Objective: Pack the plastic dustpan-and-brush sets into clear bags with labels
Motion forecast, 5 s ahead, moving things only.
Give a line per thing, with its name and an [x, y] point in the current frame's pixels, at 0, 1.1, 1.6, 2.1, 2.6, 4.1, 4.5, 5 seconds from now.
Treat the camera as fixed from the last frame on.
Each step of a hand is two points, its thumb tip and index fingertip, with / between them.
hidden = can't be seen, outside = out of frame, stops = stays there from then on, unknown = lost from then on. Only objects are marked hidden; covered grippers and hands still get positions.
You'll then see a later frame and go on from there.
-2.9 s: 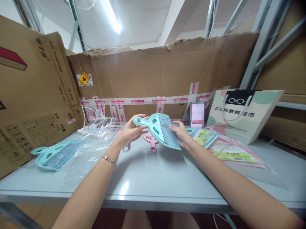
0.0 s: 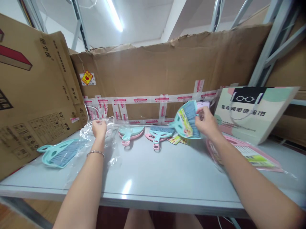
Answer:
pink dustpan: [249, 154] [249, 154] [249, 154] [219, 141] [169, 121] [163, 119] [154, 125] [124, 115]
pink brush with white bristles: [243, 149] [243, 149] [243, 149] [218, 138] [169, 120] [162, 115] [155, 118] [166, 112]
teal dustpan: [186, 122] [146, 118] [137, 128] [124, 131] stops
teal brush with blue bristles: [187, 118] [171, 115] [160, 132] stops
green label card with white back: [185, 123] hidden [192, 136] stops
green label card with barcode: [256, 160] [256, 160] [256, 160] [221, 151] [157, 187] stops
clear plastic bag: [253, 159] [253, 159] [253, 159] [220, 148] [170, 135] [95, 134] stops
clear plastic bag: [103, 143] [97, 136] [97, 136] [97, 136] [97, 136] hidden hidden hidden
left hand: [107, 120]/[104, 118] [139, 116]/[133, 112] [125, 134]/[132, 130] [129, 121]/[134, 117] [158, 127]/[150, 116] [132, 112]/[127, 104] [152, 125]/[151, 116] [129, 111]/[122, 109]
right hand: [193, 119]/[196, 114] [169, 120]/[167, 117] [170, 130]/[163, 128] [221, 130]/[228, 132] [176, 110]/[177, 110] [176, 117]/[182, 115] [159, 124]/[158, 117] [170, 120]/[166, 119]

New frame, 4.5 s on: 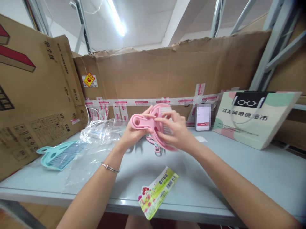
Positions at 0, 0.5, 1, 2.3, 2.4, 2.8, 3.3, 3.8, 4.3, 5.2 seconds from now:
pink dustpan: [157, 130] [130, 118] [130, 125] [141, 147] [142, 147] [144, 144] [140, 145] [155, 145] [158, 144] [161, 144]
pink brush with white bristles: [157, 122] [167, 115] [163, 132] [162, 131] [165, 127] [182, 111] [166, 144] [156, 140] [156, 141] [159, 141]
green label card with barcode: [158, 192] [158, 192] [152, 199] [204, 148] stops
left hand: [153, 129]/[152, 119] [130, 114]/[123, 111] [128, 116]/[123, 112] [143, 126]/[148, 120] [142, 126]/[148, 120] [144, 124]/[149, 120] [150, 126]/[151, 117] [155, 130]/[158, 121] [155, 128]/[157, 125] [156, 129]/[157, 133]
right hand: [160, 127]/[159, 121] [171, 123]/[167, 122] [160, 190]/[147, 171] [166, 136]/[160, 134] unknown

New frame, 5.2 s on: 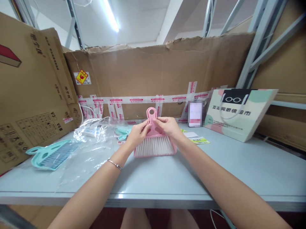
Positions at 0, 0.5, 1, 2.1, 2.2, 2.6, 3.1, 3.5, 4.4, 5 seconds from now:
pink dustpan: [154, 138] [155, 139] [153, 139] [141, 141] [142, 140] [147, 136] [154, 136] [155, 140] [155, 141] [147, 124]
pink brush with white bristles: [154, 137] [154, 137] [152, 138] [147, 138] [147, 138] [148, 137] [149, 136] [152, 139] [153, 139] [146, 123]
left hand: [151, 125]/[152, 130] [151, 125]/[152, 131] [150, 125]/[151, 129] [143, 118]/[146, 117] [147, 120]/[149, 117] [149, 123]/[151, 128] [149, 124]/[150, 124] [149, 127]/[147, 115] [150, 127]/[148, 117] [137, 116]/[137, 116]
right hand: [150, 120]/[150, 121] [150, 121]/[153, 125] [152, 121]/[153, 119] [148, 128]/[153, 130] [148, 128]/[152, 131] [151, 126]/[150, 131] [155, 120]/[156, 122] [152, 122]/[148, 124] [153, 119]/[152, 125] [187, 141]/[178, 132]

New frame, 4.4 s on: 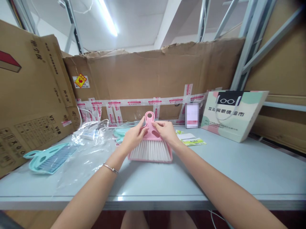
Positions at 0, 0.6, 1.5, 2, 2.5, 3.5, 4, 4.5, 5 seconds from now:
pink dustpan: [152, 142] [145, 126] [144, 122] [144, 121] [145, 122] [147, 123] [151, 122] [176, 113] [171, 117]
pink brush with white bristles: [151, 141] [143, 125] [143, 120] [143, 120] [145, 121] [147, 119] [150, 119] [175, 110] [169, 113]
green label card with white back: [186, 136] [186, 136] [170, 131] [172, 130] [172, 126] [132, 101] [134, 96] [166, 95] [171, 91]
left hand: [147, 129]/[145, 119] [135, 119]/[135, 118] [134, 118]/[135, 119] [135, 117]/[136, 119] [137, 118]/[138, 121] [144, 125]/[142, 124] [148, 126]/[144, 124] [132, 117]/[135, 117] [127, 123]/[129, 117]
right hand: [150, 121]/[149, 127] [185, 142]/[175, 133] [183, 137]/[175, 134] [185, 134]/[181, 133] [188, 137]/[182, 134] [153, 125]/[160, 120] [156, 129]/[157, 125] [178, 121]/[181, 114] [176, 122]/[177, 117]

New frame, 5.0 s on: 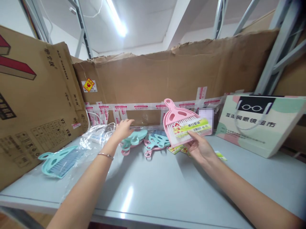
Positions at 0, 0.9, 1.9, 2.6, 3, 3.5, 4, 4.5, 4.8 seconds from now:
pink dustpan: [182, 125] [178, 127] [179, 127] [174, 131] [175, 130] [165, 146] [161, 147] [169, 132] [164, 134]
pink brush with white bristles: [180, 122] [176, 123] [177, 122] [172, 126] [172, 126] [161, 139] [157, 138] [168, 127] [162, 130]
green label card with white back: [191, 127] [188, 129] [189, 129] [184, 132] [184, 132] [177, 143] [168, 143] [176, 136] [168, 138]
clear plastic bag: [99, 140] [99, 140] [115, 136] [125, 184] [124, 176] [120, 133] [152, 132] [162, 128] [159, 131]
left hand: [134, 130]/[135, 123] [137, 132]/[134, 124] [120, 130]/[116, 126] [99, 171]/[103, 155] [110, 163]/[116, 162] [123, 124]/[124, 128] [148, 134]/[148, 138] [150, 131]/[139, 123] [161, 144]/[157, 134]
right hand: [188, 132]/[189, 126] [186, 132]/[187, 127] [186, 132]/[188, 126] [181, 135]/[183, 129] [182, 135]/[183, 128] [177, 141]/[173, 139] [168, 144]/[166, 142] [175, 139]/[177, 133] [174, 138]/[174, 136]

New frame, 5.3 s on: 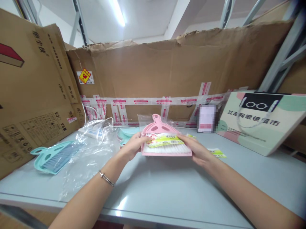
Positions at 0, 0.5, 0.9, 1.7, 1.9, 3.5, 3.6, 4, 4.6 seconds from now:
pink dustpan: [164, 139] [161, 130] [165, 125] [167, 117] [166, 117] [266, 164] stops
pink brush with white bristles: [163, 132] [160, 126] [164, 121] [166, 113] [164, 113] [260, 157] [258, 157] stops
teal dustpan: [127, 134] [127, 134] [127, 134] [127, 134] [127, 134] [127, 134] [134, 130] [157, 113] [159, 137]
green label card with white back: [164, 139] [161, 130] [166, 127] [170, 127] [168, 131] [272, 169] [270, 169] [273, 173] [273, 173]
clear plastic bag: [162, 135] [161, 130] [165, 126] [168, 122] [167, 122] [269, 168] [267, 168] [271, 170] [271, 170]
left hand: [154, 139]/[154, 136] [153, 138]/[152, 130] [150, 137]/[147, 120] [154, 139]/[151, 133] [152, 136]/[148, 131] [142, 145]/[149, 140] [144, 144]/[148, 141] [146, 134]/[147, 135] [140, 123]/[138, 113]
right hand: [175, 135]/[173, 135] [175, 139]/[175, 133] [179, 136]/[179, 134] [183, 139]/[190, 136] [179, 137]/[190, 128] [292, 165]/[301, 168] [287, 166]/[294, 168] [248, 129]/[248, 125] [171, 128]/[171, 128]

